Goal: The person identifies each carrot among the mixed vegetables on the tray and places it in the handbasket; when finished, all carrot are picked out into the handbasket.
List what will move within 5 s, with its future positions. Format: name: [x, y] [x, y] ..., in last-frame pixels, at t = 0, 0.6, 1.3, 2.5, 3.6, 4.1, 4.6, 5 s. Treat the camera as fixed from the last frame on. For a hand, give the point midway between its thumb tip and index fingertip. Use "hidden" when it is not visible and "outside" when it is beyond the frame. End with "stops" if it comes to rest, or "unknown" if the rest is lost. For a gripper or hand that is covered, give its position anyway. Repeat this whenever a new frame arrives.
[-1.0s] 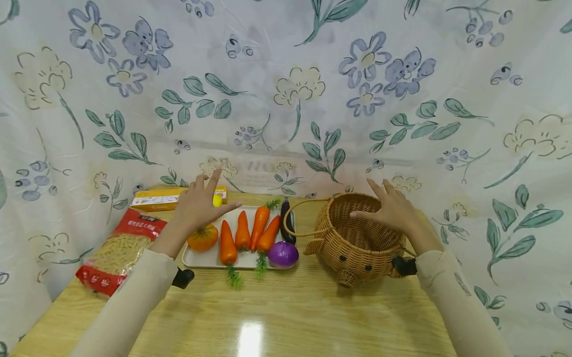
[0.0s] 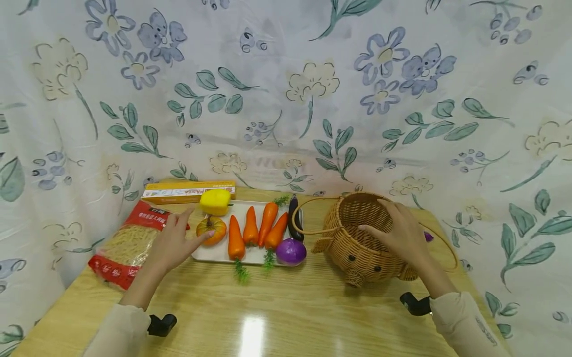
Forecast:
left hand: [197, 219] [195, 243] [198, 248] stops
right hand: [364, 213] [363, 217] [338, 213] [265, 225] [227, 243] [226, 249] [228, 247] [235, 244]

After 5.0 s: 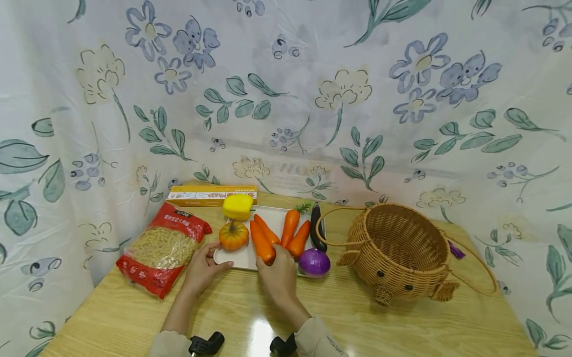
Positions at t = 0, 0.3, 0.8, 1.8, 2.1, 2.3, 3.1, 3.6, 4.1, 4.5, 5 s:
orange carrot with green leaves: [262, 244] [270, 241] [287, 240] [316, 241] [333, 235] [342, 231] [386, 215] [403, 211] [409, 213] [406, 215] [400, 221]
right hand: [259, 251] [269, 252] [288, 251] [326, 250] [342, 244] [352, 238] [397, 220] [414, 213] [420, 213] [418, 215] [408, 217]

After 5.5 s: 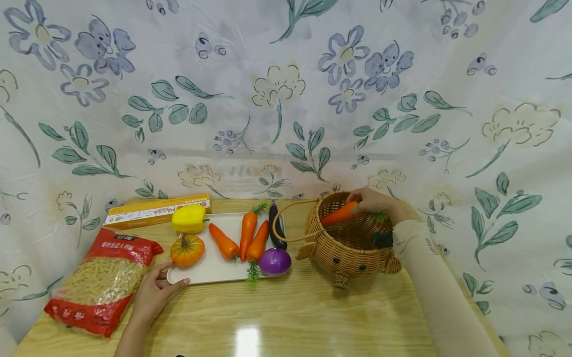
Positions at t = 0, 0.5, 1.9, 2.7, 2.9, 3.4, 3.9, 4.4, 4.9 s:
orange carrot with green leaves: [341, 214] [341, 217] [344, 230] stops
right hand: [344, 210] [343, 215] [346, 229] [336, 216] [335, 214] [328, 208] [291, 215] [254, 234] [232, 247]

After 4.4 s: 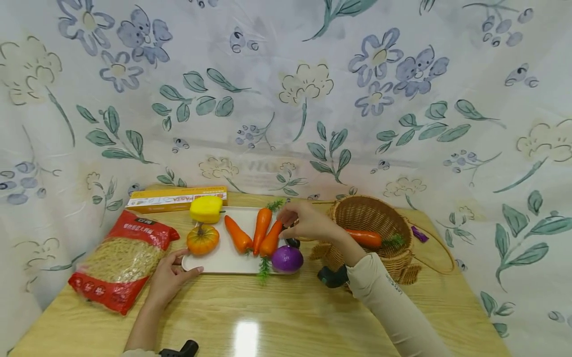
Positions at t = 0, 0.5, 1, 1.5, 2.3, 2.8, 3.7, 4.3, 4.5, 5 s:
orange carrot with green leaves: [238, 234] [238, 234] [238, 234] [235, 233] [233, 234] [232, 236] [243, 237] [253, 239] [255, 238] [262, 236]
right hand: [272, 230] [249, 241] [226, 240] [225, 239] [225, 242] [227, 245] [240, 243] [252, 245] [256, 246] [265, 244]

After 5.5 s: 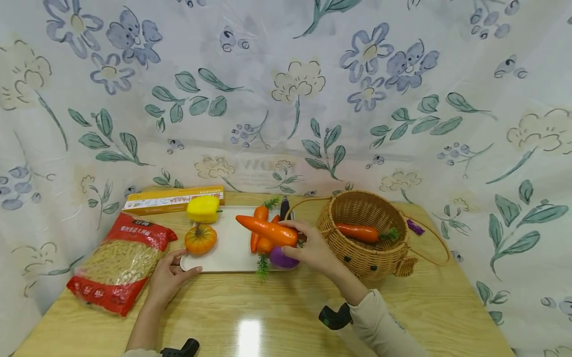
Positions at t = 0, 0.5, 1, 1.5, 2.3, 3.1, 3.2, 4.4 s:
orange carrot with green leaves: [268, 230] [297, 227] [322, 218] [344, 207] [372, 199] [368, 205] [367, 205] [357, 212]
right hand: [273, 237] [301, 234] [326, 225] [350, 213] [379, 202] [373, 205] [372, 205] [355, 210]

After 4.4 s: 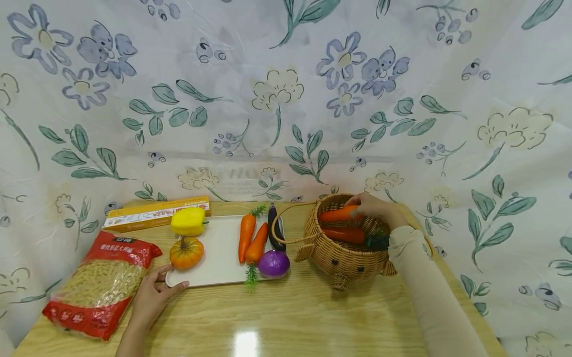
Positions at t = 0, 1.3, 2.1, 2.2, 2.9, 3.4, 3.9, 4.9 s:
orange carrot with green leaves: [341, 214] [341, 222] [341, 223] [341, 223] [342, 223] [345, 232] stops
right hand: [341, 213] [342, 223] [341, 224] [341, 224] [340, 220] [335, 215] [329, 206] [243, 238]

